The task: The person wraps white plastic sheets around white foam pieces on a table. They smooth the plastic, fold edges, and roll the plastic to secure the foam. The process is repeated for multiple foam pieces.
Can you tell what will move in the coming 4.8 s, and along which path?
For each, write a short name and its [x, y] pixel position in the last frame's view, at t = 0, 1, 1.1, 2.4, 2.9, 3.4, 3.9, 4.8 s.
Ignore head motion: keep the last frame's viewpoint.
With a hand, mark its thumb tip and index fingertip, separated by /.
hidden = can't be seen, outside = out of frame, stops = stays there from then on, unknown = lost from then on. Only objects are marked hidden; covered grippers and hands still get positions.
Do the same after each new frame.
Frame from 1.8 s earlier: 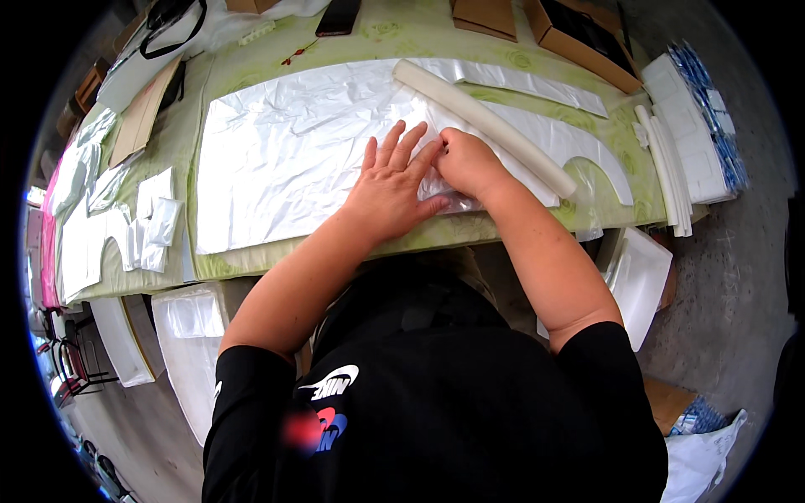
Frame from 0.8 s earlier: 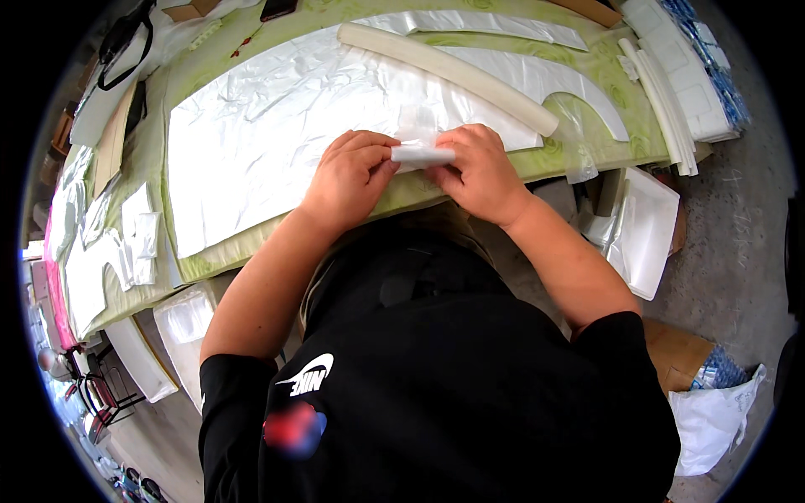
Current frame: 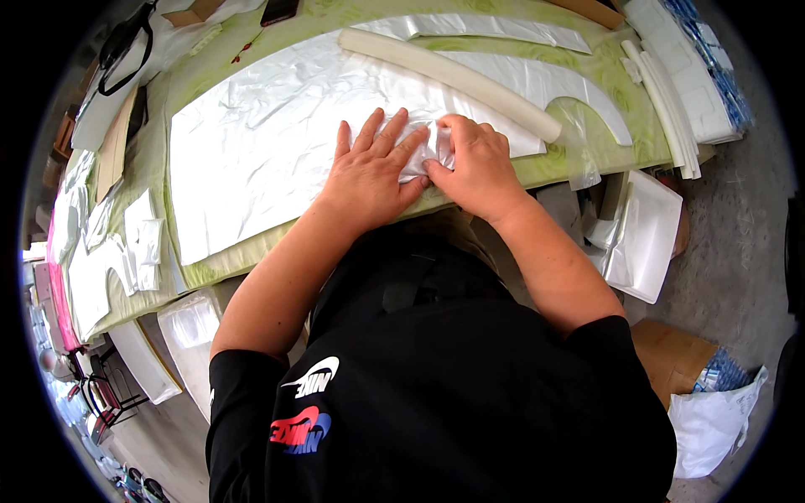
small folded white plastic sheet: [429, 150] [341, 228] [337, 229] hidden hidden hidden hidden hidden
cream-white foam roll: [455, 74] [455, 74] [455, 74] [445, 74] [433, 129] stops
large white plastic sheet with curved cutout: [337, 109] [337, 109] [337, 109] [337, 109] [337, 109] [413, 93] stops
left hand: [420, 175]/[419, 128] [326, 231]/[314, 211] [323, 233]/[305, 212] [197, 150]/[192, 130] [425, 146]/[437, 122] [535, 131]/[530, 86] [536, 106]/[525, 85] [538, 87]/[533, 86]
right hand: [433, 162]/[436, 135] [345, 216]/[335, 193] [342, 217]/[332, 194] [508, 146]/[506, 103] [541, 162]/[559, 136] [538, 115]/[552, 91] [566, 99]/[571, 95] [569, 109]/[583, 98]

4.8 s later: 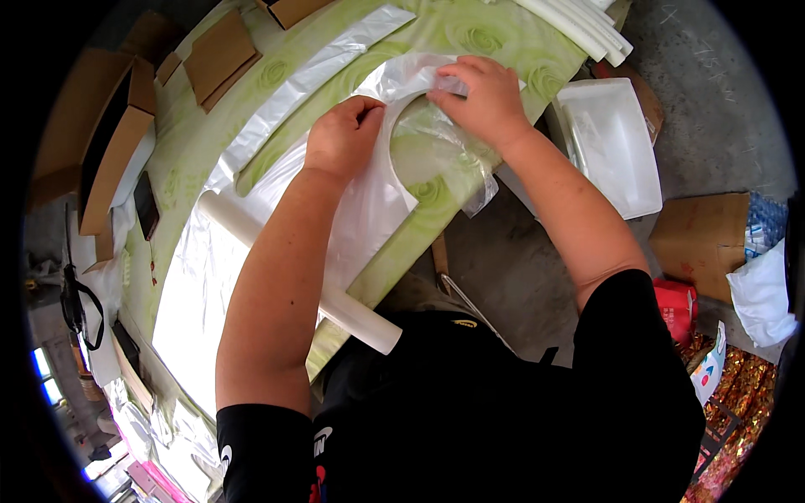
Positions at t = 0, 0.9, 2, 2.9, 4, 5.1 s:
left hand: [379, 112]/[379, 110] [378, 120]/[379, 107] [379, 112]/[374, 111] [401, 126]/[388, 106] [401, 114]/[395, 111] [382, 114]/[383, 96]
right hand: [433, 101]/[441, 72] [463, 67]/[474, 31] [407, 91]/[416, 54] [457, 77]/[453, 47] [495, 44]/[474, 30] [480, 75]/[473, 67]

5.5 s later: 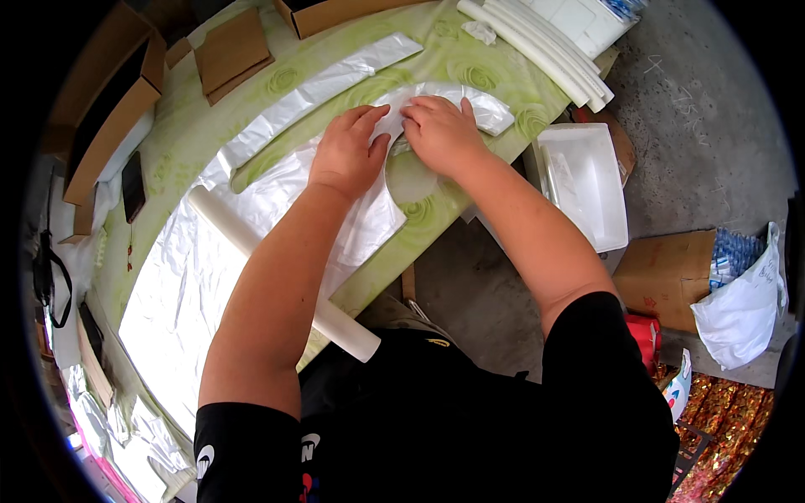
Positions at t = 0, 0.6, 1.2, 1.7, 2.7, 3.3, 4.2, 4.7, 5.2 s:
left hand: [380, 134]/[385, 110] [379, 140]/[367, 90] [395, 144]/[384, 114] [389, 145]/[381, 112] [386, 145]/[385, 119] [385, 150]/[372, 127] [385, 151]/[369, 130] [389, 153]/[372, 123] [384, 155]/[367, 129]
right hand: [409, 128]/[408, 114] [399, 125]/[392, 101] [466, 111]/[475, 86] [452, 100]/[450, 85] [460, 75]/[481, 63] [494, 116]/[491, 115] [472, 109]/[475, 102] [459, 108]/[460, 93] [470, 83]/[478, 78]

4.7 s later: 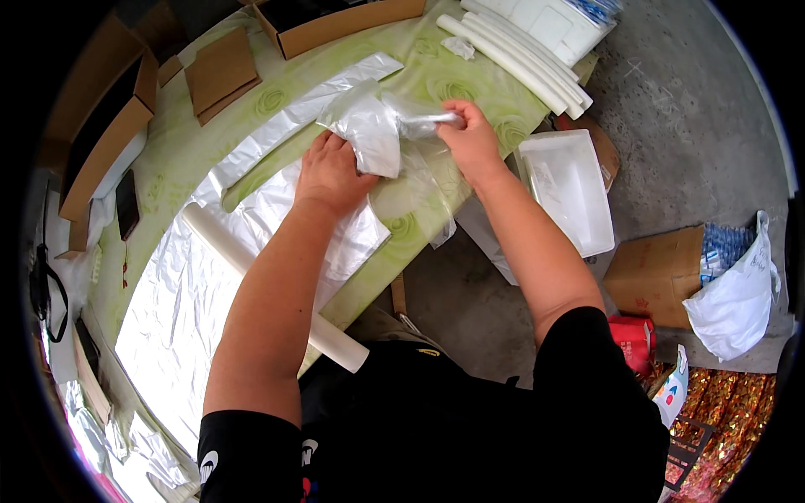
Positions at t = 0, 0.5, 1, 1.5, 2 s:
left hand: [372, 171]/[355, 142] [368, 172]/[351, 147] [353, 151]/[341, 126] [342, 133]/[335, 135] [339, 133]/[336, 128]
right hand: [439, 123]/[440, 109] [449, 98]/[456, 93] [425, 110]/[431, 88] [348, 106]/[353, 87] [358, 115]/[350, 104]

